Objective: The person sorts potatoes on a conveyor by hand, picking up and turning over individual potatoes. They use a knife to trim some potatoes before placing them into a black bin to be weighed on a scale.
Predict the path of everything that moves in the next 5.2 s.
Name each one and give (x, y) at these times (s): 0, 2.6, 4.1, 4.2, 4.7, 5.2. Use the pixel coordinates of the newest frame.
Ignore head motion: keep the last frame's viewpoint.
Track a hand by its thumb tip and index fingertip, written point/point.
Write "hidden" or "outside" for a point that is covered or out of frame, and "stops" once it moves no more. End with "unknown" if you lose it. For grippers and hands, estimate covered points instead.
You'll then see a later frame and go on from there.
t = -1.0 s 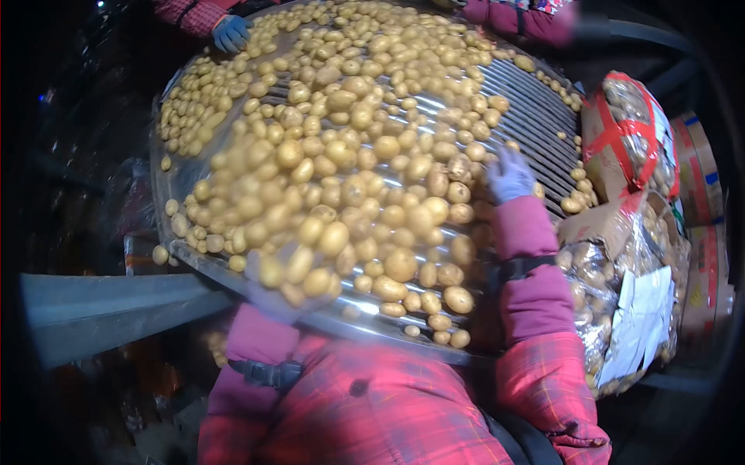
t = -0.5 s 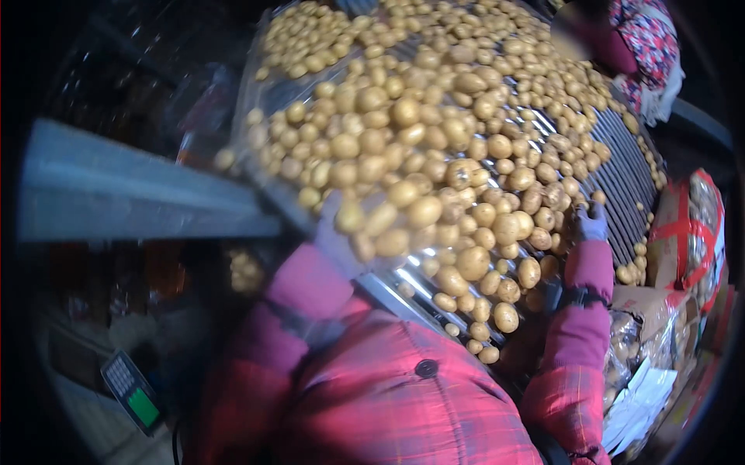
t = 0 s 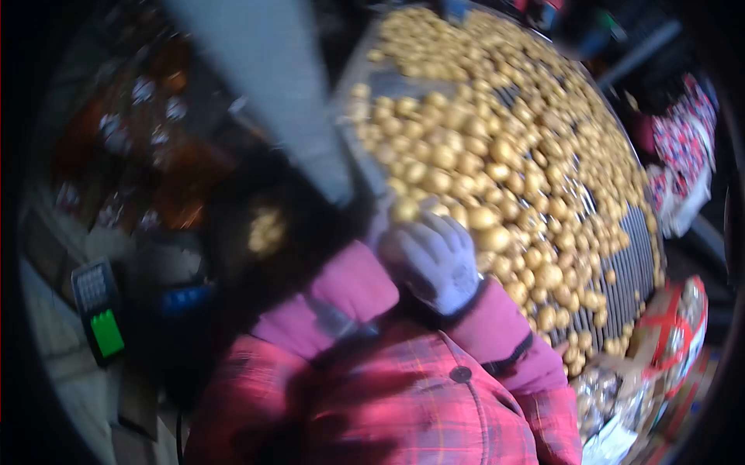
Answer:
pair of yellow potatoes: hidden (487, 147) (515, 136) (514, 135) (354, 273) hidden
left hand: (386, 195)/(432, 203) (463, 99)/(464, 99) (529, 132)/(526, 118) (524, 119)/(522, 121) (338, 262)/(359, 249) (203, 213)/(216, 207)
right hand: (404, 265)/(402, 237) (555, 253)/(561, 240) (555, 250)/(560, 239) (554, 249)/(560, 239) (554, 249)/(557, 240) (546, 248)/(554, 237)

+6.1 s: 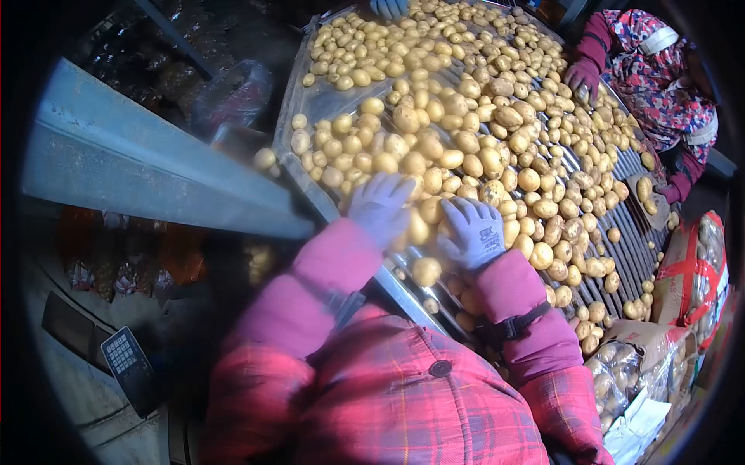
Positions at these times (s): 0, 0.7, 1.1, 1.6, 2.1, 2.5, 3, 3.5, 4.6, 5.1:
yellow potato: hidden hidden hidden hidden hidden (334, 186) (352, 198) (354, 172) (331, 250) (271, 328)
yellow potato: hidden hidden hidden hidden hidden hidden (365, 168) (355, 144) (333, 211) (260, 296)
left hand: (401, 208)/(409, 177) (365, 166)/(362, 150) (381, 214)/(378, 200) (371, 188)/(365, 173) (359, 173)/(346, 154) (309, 173)/(330, 166) (336, 160)/(371, 156) (338, 135)/(375, 132) (314, 207)/(363, 196) (241, 289)/(276, 269)
right hand: (441, 240)/(446, 203) (476, 258)/(481, 247) (399, 196)/(396, 156) (394, 129)/(385, 109) (379, 124)/(377, 99) (334, 150)/(339, 131) (424, 100)/(428, 97) (427, 107)/(432, 102) (361, 217)/(363, 176) (324, 260)/(318, 225)

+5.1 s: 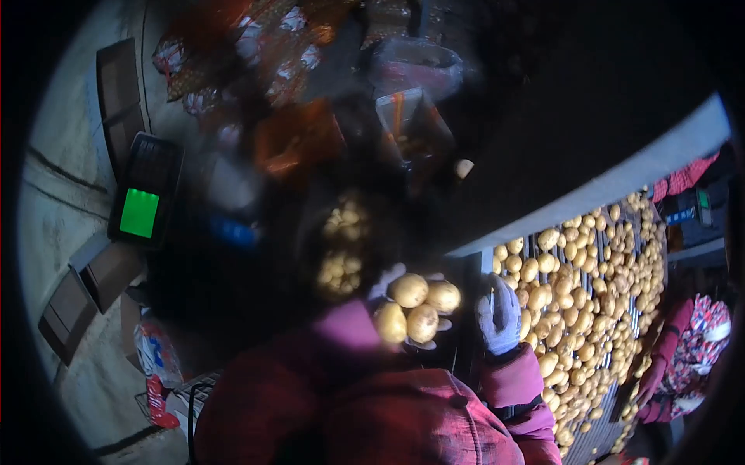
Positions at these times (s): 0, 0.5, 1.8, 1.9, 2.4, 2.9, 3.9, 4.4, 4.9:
yellow potato: (391, 323) (314, 248) hidden hidden hidden hidden hidden hidden hidden
yellow potato: (409, 291) (313, 220) hidden hidden hidden hidden hidden hidden hidden
oval yellow potato: hidden hidden hidden hidden hidden hidden (558, 342) (551, 338) (547, 320)
left hand: (402, 271)/(441, 282) (300, 220)/(323, 218) (536, 298)/(532, 300) (542, 307)/(541, 297) (528, 276)/(535, 253) (537, 346)/(552, 338) (556, 318)/(554, 322) (559, 341)/(559, 329) (572, 309)/(565, 309)
right hand: (474, 306)/(489, 277) (465, 303)/(471, 281) (576, 339)/(587, 330) (572, 336)/(581, 323) (576, 340)/(580, 322) (567, 315)/(579, 307) (555, 358)/(548, 347) (604, 306)/(619, 295) (609, 309)/(617, 297)

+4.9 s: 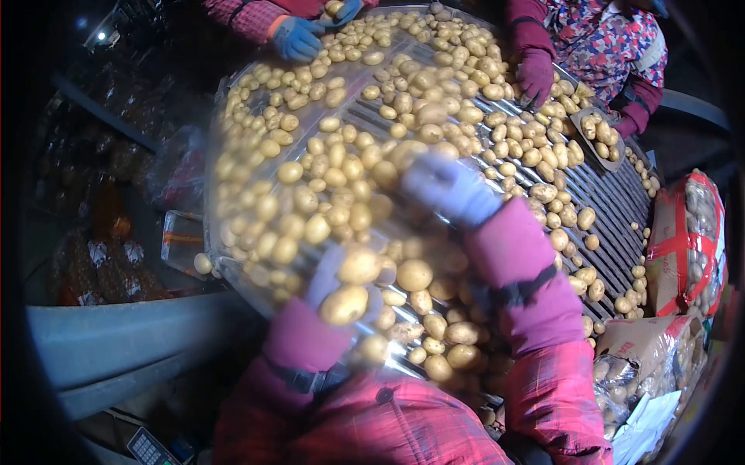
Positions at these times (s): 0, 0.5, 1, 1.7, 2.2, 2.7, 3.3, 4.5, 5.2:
oval yellow potato: (345, 305) (329, 286) (326, 315) (322, 377) (312, 408) (310, 397) (286, 399) hidden hidden
round yellow potato: (359, 265) (331, 246) (320, 274) (320, 345) (306, 380) (307, 370) (277, 373) hidden hidden
tan potato: hidden (405, 160) (372, 284) (362, 350) (346, 368) (343, 359) (335, 356) hidden hidden
yellow potato: hidden hidden hidden hidden hidden (438, 348) (351, 372) hidden hidden
left hand: (352, 265)/(369, 254) (311, 236)/(349, 233) (339, 281)/(349, 266) (354, 350)/(354, 336) (337, 398)/(338, 361) (317, 365)/(331, 353) (254, 365)/(294, 362) (183, 374)/(189, 360) (317, 350)/(323, 321)
right hand: (414, 187)/(415, 157) (428, 122)/(430, 121) (396, 194)/(397, 162) (442, 335)/(444, 290) (460, 307)/(460, 274) (433, 385)/(445, 351) (332, 389)/(342, 354) (310, 375)/(294, 362) (453, 322)/(456, 293)

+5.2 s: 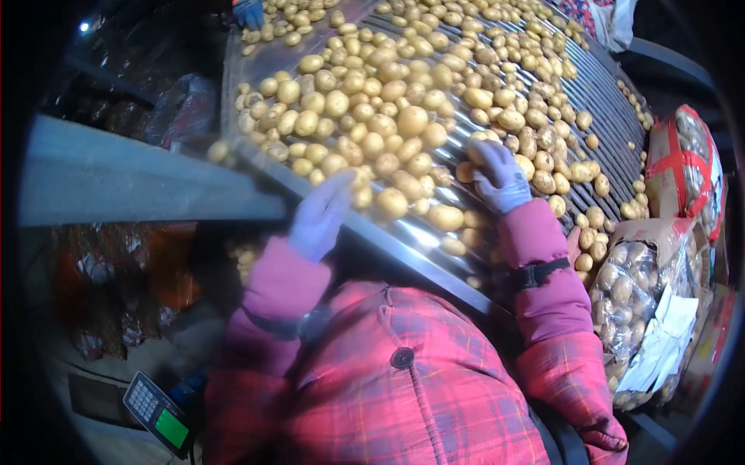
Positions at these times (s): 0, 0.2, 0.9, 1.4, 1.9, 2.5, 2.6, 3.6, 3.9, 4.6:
smooth yellow potato: hidden hidden (367, 186) (358, 168) (308, 219) (169, 321) (157, 310) hidden hidden hidden
round yellow potato: hidden hidden hidden hidden hidden hidden hidden (521, 254) (523, 239) (527, 197)
left hand: (343, 192)/(348, 173) (350, 182)/(355, 166) (378, 187)/(362, 160) (333, 140)/(363, 138) (277, 189)/(320, 169) (160, 314)/(162, 309) (149, 319)/(154, 302) (425, 232)/(435, 213) (388, 189)/(391, 175) (413, 215)/(406, 181)
right hand: (476, 176)/(476, 144) (522, 199)/(524, 176) (416, 141)/(410, 113) (411, 150)/(410, 129) (353, 198)/(354, 168) (360, 229)/(343, 197) (355, 232)/(342, 201) (507, 274)/(536, 254) (515, 253)/(526, 233) (547, 192)/(526, 182)

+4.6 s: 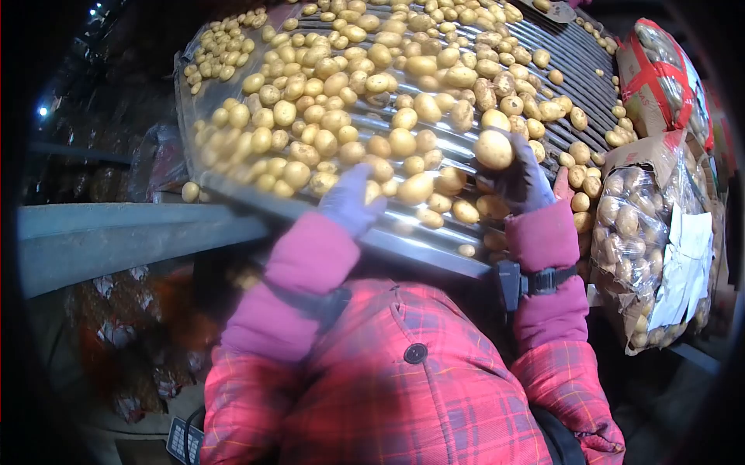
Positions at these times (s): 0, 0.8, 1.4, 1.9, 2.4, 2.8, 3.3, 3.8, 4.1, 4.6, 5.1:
pair of yellow potatoes: hidden (424, 180) (310, 239) (255, 321) hidden hidden hidden hidden hidden hidden hidden
round yellow potato: (494, 149) (439, 191) (372, 242) (264, 312) hidden hidden hidden hidden hidden hidden hidden
speckled yellow potato: hidden (482, 201) (342, 203) (248, 301) hidden hidden hidden hidden hidden hidden hidden
oval yellow potato: hidden hidden hidden hidden hidden hidden (496, 168) (458, 190) (454, 196) (440, 187) (437, 187)
yellow potato: hidden hidden hidden hidden hidden hidden hidden hidden hidden (484, 123) (426, 159)
left hand: (381, 199)/(366, 168) (430, 199)/(421, 167) (274, 219)/(319, 210) (237, 326)/(245, 308) (246, 302)/(262, 287) (361, 183)/(393, 182) (438, 157)/(462, 160) (460, 173)/(469, 165) (467, 186)/(468, 161) (442, 163)/(452, 154) (411, 134)/(441, 151)
right hand: (513, 137)/(488, 133) (484, 214)/(481, 185) (364, 212)/(336, 191) (261, 303)/(254, 293) (317, 279)/(308, 272) (541, 173)/(542, 158) (494, 183)/(500, 146) (532, 195)/(535, 173) (509, 143)/(509, 126) (474, 130)/(482, 107) (463, 79)/(464, 58)

